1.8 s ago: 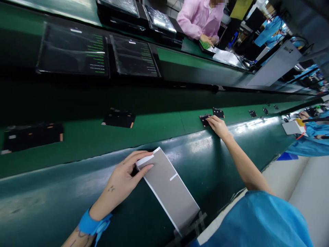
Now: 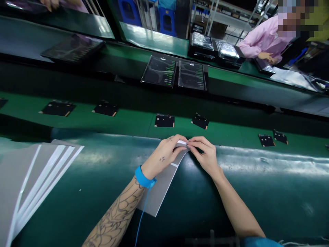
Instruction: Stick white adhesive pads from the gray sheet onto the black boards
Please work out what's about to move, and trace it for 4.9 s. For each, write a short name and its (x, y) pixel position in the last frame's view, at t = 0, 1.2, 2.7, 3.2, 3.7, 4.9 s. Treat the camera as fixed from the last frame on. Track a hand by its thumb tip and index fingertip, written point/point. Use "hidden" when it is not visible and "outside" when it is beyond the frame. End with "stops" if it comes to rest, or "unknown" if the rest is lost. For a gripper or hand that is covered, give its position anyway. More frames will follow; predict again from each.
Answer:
gray adhesive pad sheet: (163, 180) (178, 176) (180, 183) (194, 176) (194, 176) (190, 179)
left hand: (185, 147)/(187, 142) (188, 144)/(190, 139) (194, 147)/(195, 143) (208, 143)/(209, 139) (206, 143)/(208, 140) (202, 143)/(204, 139)
right hand: (190, 146)/(186, 145) (194, 144)/(194, 144) (221, 122)/(222, 122) (215, 142)/(213, 139) (212, 143)/(210, 143) (231, 122)/(231, 124)

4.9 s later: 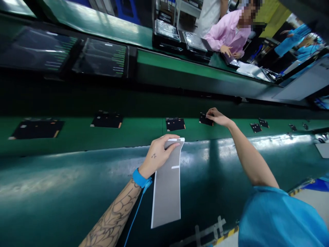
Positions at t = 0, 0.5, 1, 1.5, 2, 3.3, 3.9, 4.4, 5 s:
black circuit board: (175, 124) (175, 124) (175, 124) (175, 124) (175, 124) (197, 124) (201, 123) (192, 133) (185, 131)
left hand: (177, 142)/(179, 138) (177, 142)/(179, 138) (177, 141)/(178, 136) (177, 141)/(179, 137) (175, 140)/(177, 135) (174, 141)/(175, 137) (174, 142)/(175, 137) (184, 142)/(185, 137) (189, 142)/(190, 136)
right hand: (206, 116)/(206, 118) (208, 117)/(208, 117) (181, 139)/(179, 138) (179, 140)/(179, 140) (187, 127)/(187, 126) (201, 119)/(201, 120) (204, 119)/(205, 121) (198, 128)/(197, 129) (192, 126)/(192, 128)

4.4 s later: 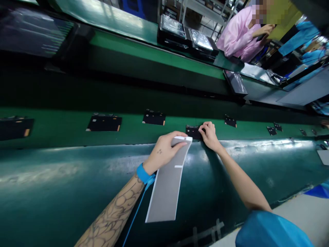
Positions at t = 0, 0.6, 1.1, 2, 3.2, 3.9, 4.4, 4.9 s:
gray adhesive pad sheet: (167, 181) (169, 181) (170, 180) (172, 178) (173, 180) (173, 179) (173, 180) (178, 176)
black circuit board: (194, 132) (187, 130) (191, 130) (198, 129) (205, 130) (209, 131) (213, 132) (220, 132)
right hand: (200, 128)/(199, 129) (194, 126)/(194, 127) (195, 126)/(195, 128) (189, 139)/(187, 139) (206, 128)/(207, 128) (208, 129)/(209, 130) (209, 130)/(214, 127) (193, 140)/(192, 135)

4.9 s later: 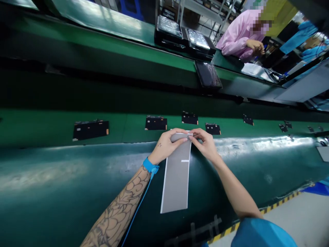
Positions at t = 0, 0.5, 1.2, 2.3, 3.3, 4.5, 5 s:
right hand: (190, 138)/(189, 134) (193, 137)/(190, 137) (192, 136)/(191, 137) (209, 116)/(208, 117) (190, 136)/(188, 135) (216, 117)/(217, 119) (217, 116)/(220, 116)

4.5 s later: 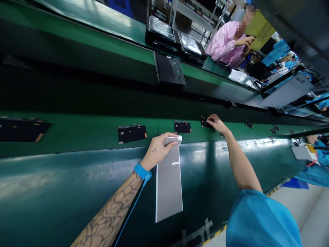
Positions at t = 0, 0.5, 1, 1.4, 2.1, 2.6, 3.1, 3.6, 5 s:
black circuit board: (182, 127) (182, 127) (182, 127) (182, 127) (195, 127) (198, 127) (201, 127) (203, 127) (211, 127)
right hand: (207, 120)/(208, 121) (208, 119)/(211, 119) (181, 138)/(179, 137) (179, 139)/(178, 139) (196, 126)/(196, 127) (203, 123)/(203, 124) (204, 123)/(205, 125) (189, 134)/(188, 132) (210, 125)/(211, 127)

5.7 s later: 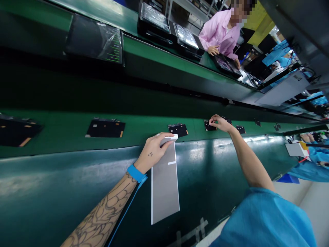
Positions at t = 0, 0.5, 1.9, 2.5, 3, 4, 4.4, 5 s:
gray adhesive pad sheet: (165, 179) (163, 183) (165, 186) stops
black circuit board: (210, 125) (206, 125) (210, 132) stops
right hand: (209, 124)/(210, 124) (213, 124)/(212, 125) (178, 138)/(177, 138) (198, 126)/(200, 127) (201, 125)/(202, 126) (188, 136)/(187, 133) (170, 144)/(167, 142) (170, 145)/(169, 145)

